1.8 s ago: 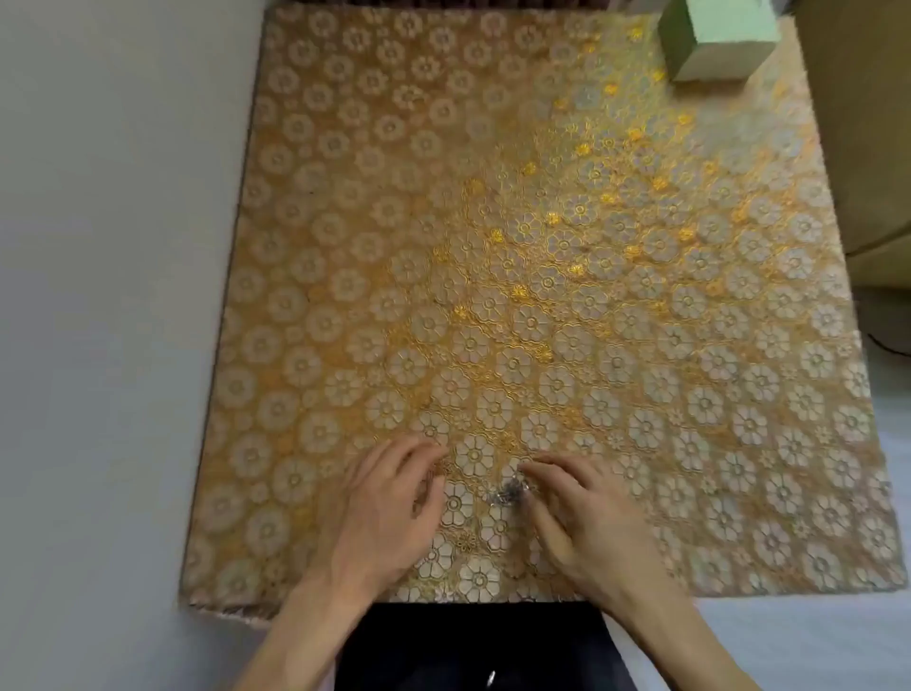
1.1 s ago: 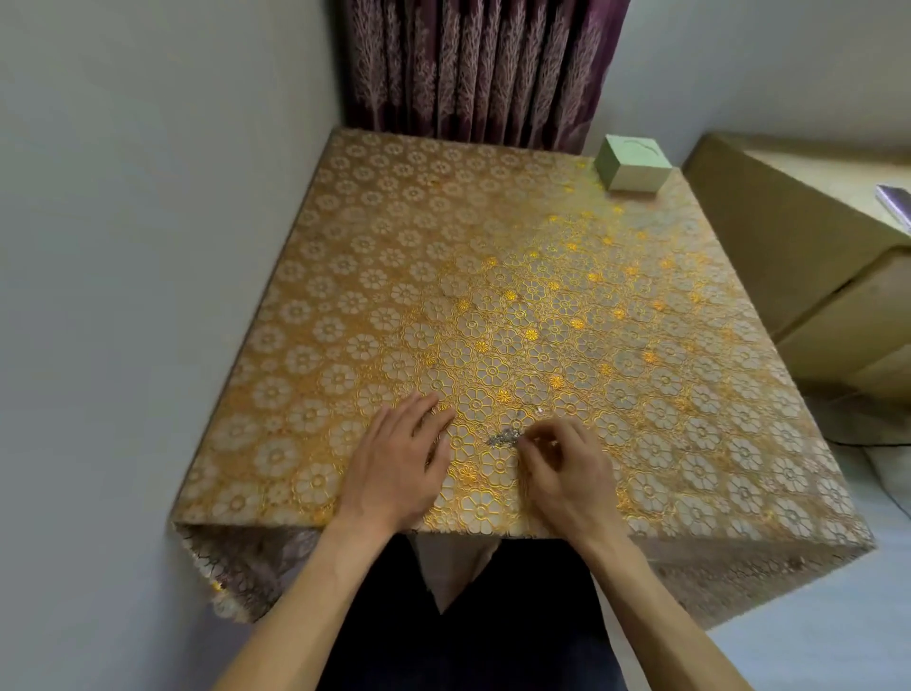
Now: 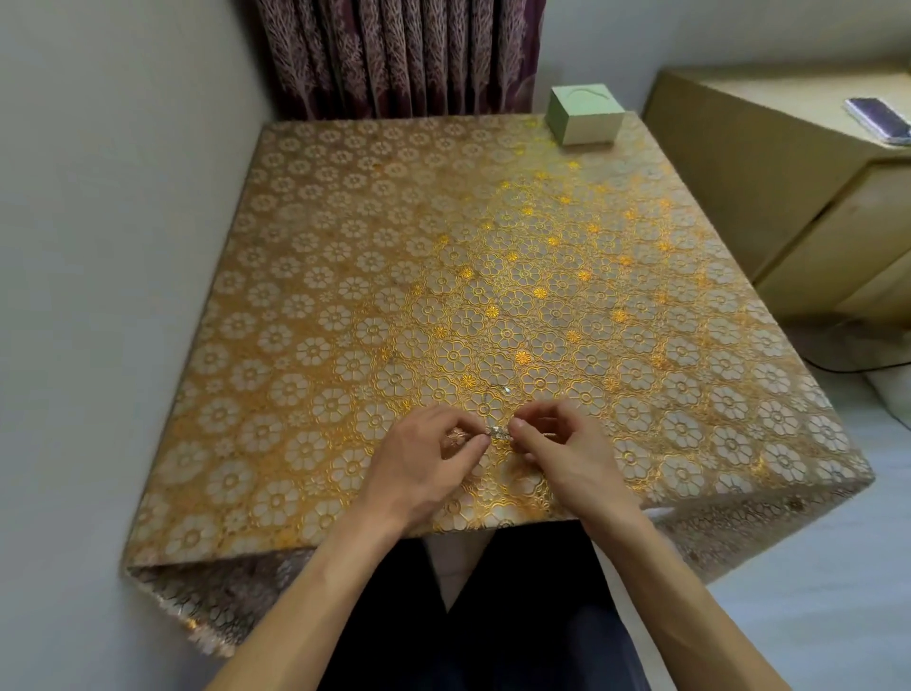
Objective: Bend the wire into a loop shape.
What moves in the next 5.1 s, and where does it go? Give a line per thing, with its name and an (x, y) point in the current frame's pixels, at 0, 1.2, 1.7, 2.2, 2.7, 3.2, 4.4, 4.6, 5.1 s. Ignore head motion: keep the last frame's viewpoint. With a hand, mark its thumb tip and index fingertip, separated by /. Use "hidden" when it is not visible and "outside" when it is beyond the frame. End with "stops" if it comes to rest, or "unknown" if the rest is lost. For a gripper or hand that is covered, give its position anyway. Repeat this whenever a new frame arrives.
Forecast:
thin silver wire chain: (500, 432) (461, 443) (465, 435) (456, 418) (460, 447) (459, 447) (462, 440) stops
left hand: (488, 436)/(484, 436) (436, 423)/(439, 424) (437, 410)/(439, 412) (440, 405)/(438, 409) (433, 431)/(432, 429) (414, 441)/(413, 435) (404, 438)/(399, 434) (406, 441)/(400, 436) (400, 437)/(396, 435)
right hand: (511, 422)/(516, 418) (481, 440)/(480, 430) (501, 417)/(502, 417) (493, 430)/(487, 442) (503, 425)/(501, 441) (509, 422)/(510, 444) (540, 412)/(536, 418) (530, 422)/(530, 434) (546, 443)/(547, 437)

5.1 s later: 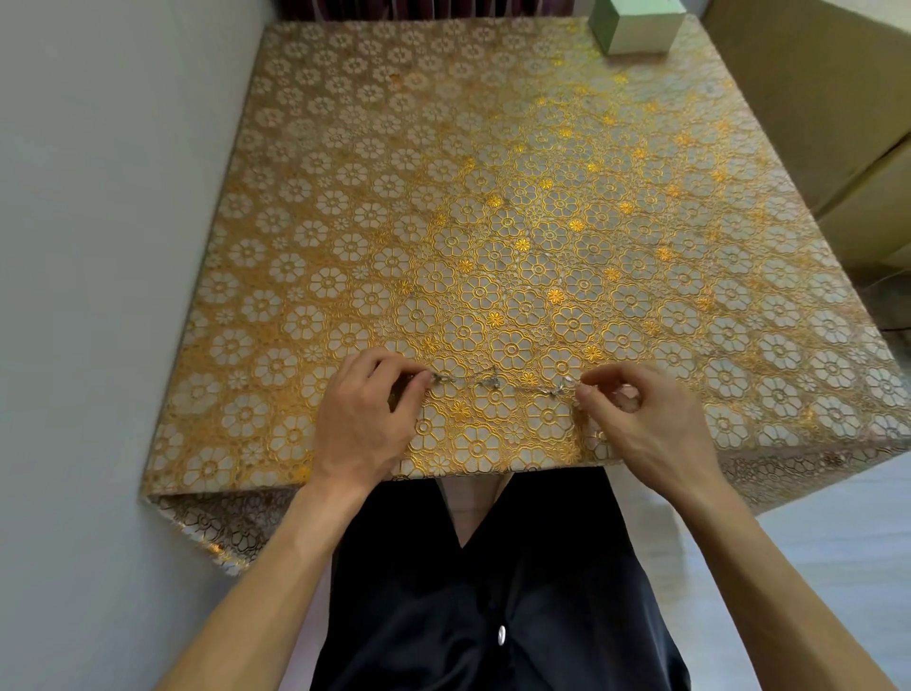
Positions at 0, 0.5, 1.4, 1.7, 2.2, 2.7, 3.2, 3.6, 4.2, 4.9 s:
thin silver wire chain: (494, 380) (452, 376) (455, 374) (455, 381) (470, 397) (476, 404) (485, 400) (490, 399) (472, 359) (428, 364)
left hand: (424, 375)/(419, 373) (428, 375)/(424, 368) (426, 374)/(422, 367) (423, 373)/(421, 365) (423, 395)/(421, 382) (447, 393)/(445, 376) (472, 399)/(465, 393) (453, 367)/(456, 372) (459, 337)/(465, 342) (388, 322)/(398, 321)
right hand: (581, 387)/(581, 381) (474, 364)/(466, 350) (482, 377)/(478, 375) (488, 394)/(486, 388) (508, 407)/(511, 398) (516, 420)/(514, 412) (515, 415)/(517, 397) (525, 414)/(531, 389) (527, 405)/(533, 400) (527, 394)/(536, 386)

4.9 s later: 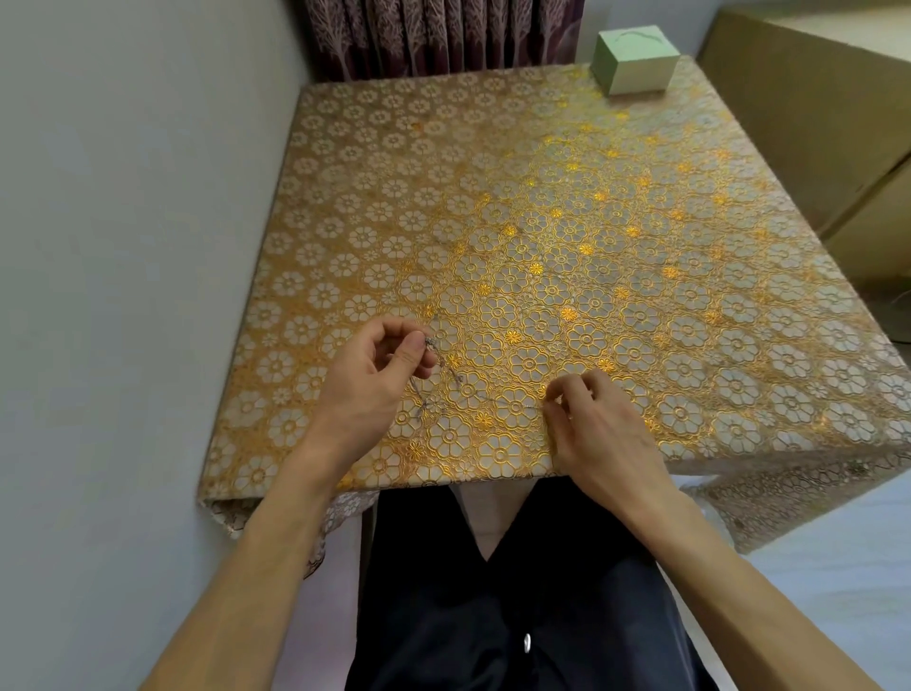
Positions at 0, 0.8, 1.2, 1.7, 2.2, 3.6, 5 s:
thin silver wire chain: (453, 376) (482, 400) (525, 417) (523, 421) (526, 417) (523, 419) (523, 412)
left hand: (417, 338)/(426, 337) (439, 355)/(446, 357) (521, 405)/(524, 409) (505, 409)/(509, 406) (516, 420)/(522, 411) (518, 418)/(521, 417) (519, 413)/(518, 411)
right hand: (545, 404)/(552, 397) (587, 397)/(597, 375) (523, 428)/(519, 418) (529, 422)/(526, 426) (540, 411)/(531, 433) (531, 423)/(530, 421) (530, 413)/(528, 412)

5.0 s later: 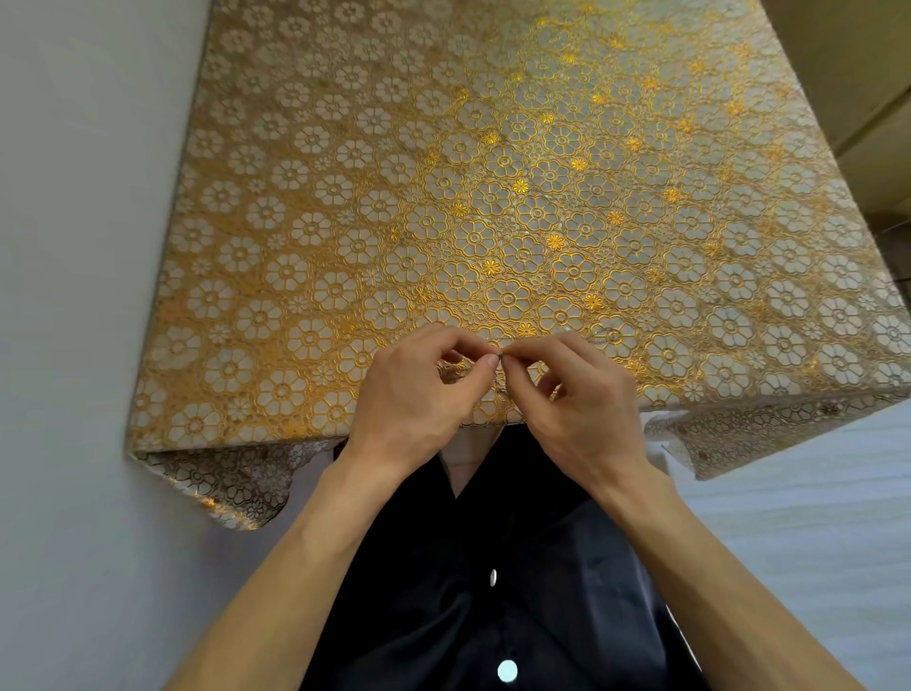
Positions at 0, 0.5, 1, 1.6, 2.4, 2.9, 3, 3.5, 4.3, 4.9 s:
thin silver wire chain: (500, 355) (498, 378) (502, 375) (501, 383) (495, 370) (494, 368) (496, 366) (489, 356) (491, 316) (487, 258)
left hand: (496, 356)/(494, 355) (494, 371)/(487, 374) (506, 386)/(503, 365) (495, 380)/(484, 378) (486, 362)/(487, 373) (486, 354)/(488, 372) (485, 354)/(489, 374) (478, 339)/(488, 360) (472, 320)/(472, 351) (386, 237)/(397, 272)
right hand: (507, 357)/(506, 355) (509, 375)/(507, 382) (510, 371)/(501, 371) (507, 376)/(507, 390) (501, 370)/(505, 351) (505, 366)/(501, 368) (508, 363)/(503, 367) (503, 356)/(497, 348) (513, 306)/(511, 324) (521, 255)/(514, 270)

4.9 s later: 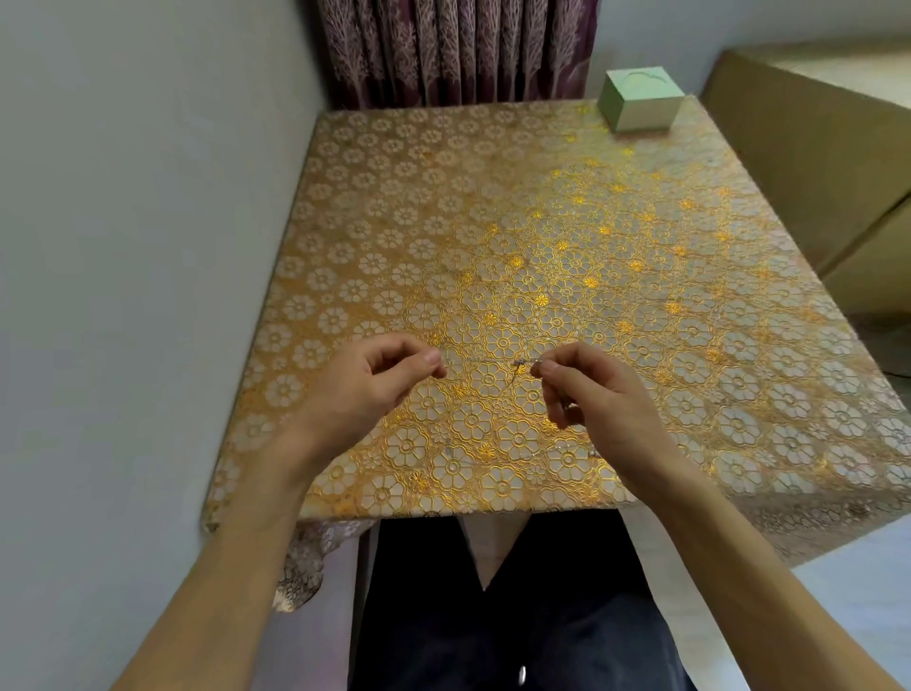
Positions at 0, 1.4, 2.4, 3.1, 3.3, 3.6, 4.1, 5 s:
thin silver wire chain: (515, 368) (506, 395) (519, 392) stops
left hand: (438, 352)/(445, 378) (458, 391)/(445, 388) (516, 378)/(512, 380) (517, 390)/(518, 388) (518, 388)/(517, 388) (517, 390)/(519, 389) (518, 385)/(520, 385) (519, 386)/(521, 378)
right hand: (542, 365)/(537, 377) (543, 395)/(545, 390) (525, 393)/(529, 390) (530, 393)/(526, 392) (531, 392)/(528, 392) (532, 389)/(529, 388) (533, 391)/(531, 386) (526, 389)/(529, 389)

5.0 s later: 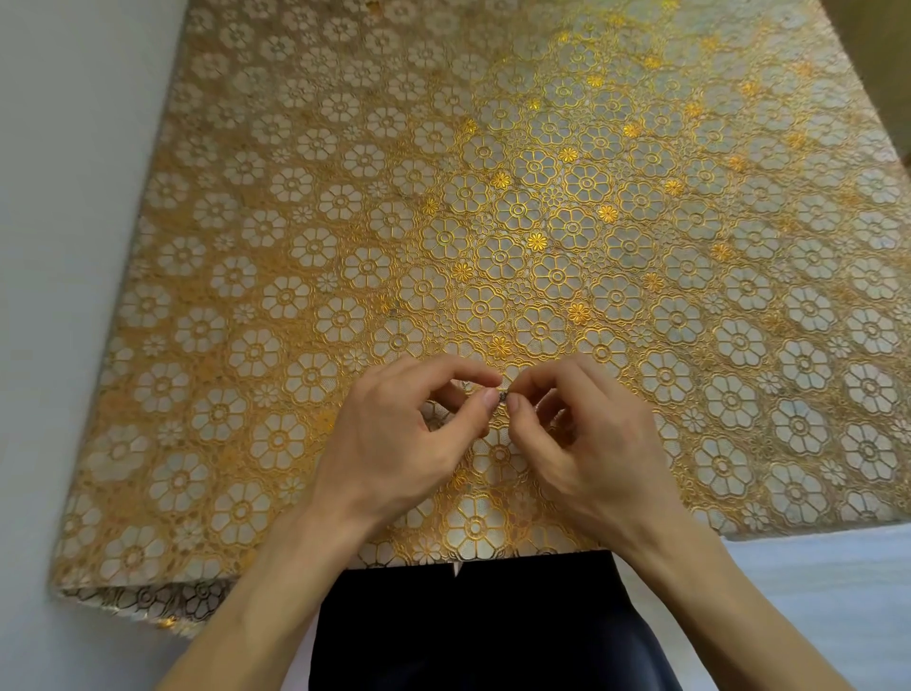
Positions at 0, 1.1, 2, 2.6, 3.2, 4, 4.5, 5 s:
thin silver wire chain: (503, 396) (495, 413) (489, 392) (493, 400) (494, 404) (493, 404) (490, 413) (494, 414)
left hand: (501, 396)/(505, 380) (483, 395)/(475, 389) (480, 386)/(478, 384) (487, 396)/(486, 390) (485, 395)/(486, 385) (486, 396)/(485, 389) (486, 399)/(484, 394) (487, 404)/(483, 401)
right hand: (512, 395)/(516, 393) (507, 398)/(511, 396) (509, 394)/(509, 394) (502, 399)/(503, 399) (507, 402)/(510, 398) (499, 399)/(500, 402) (496, 400)/(498, 404) (498, 409)/(502, 412)

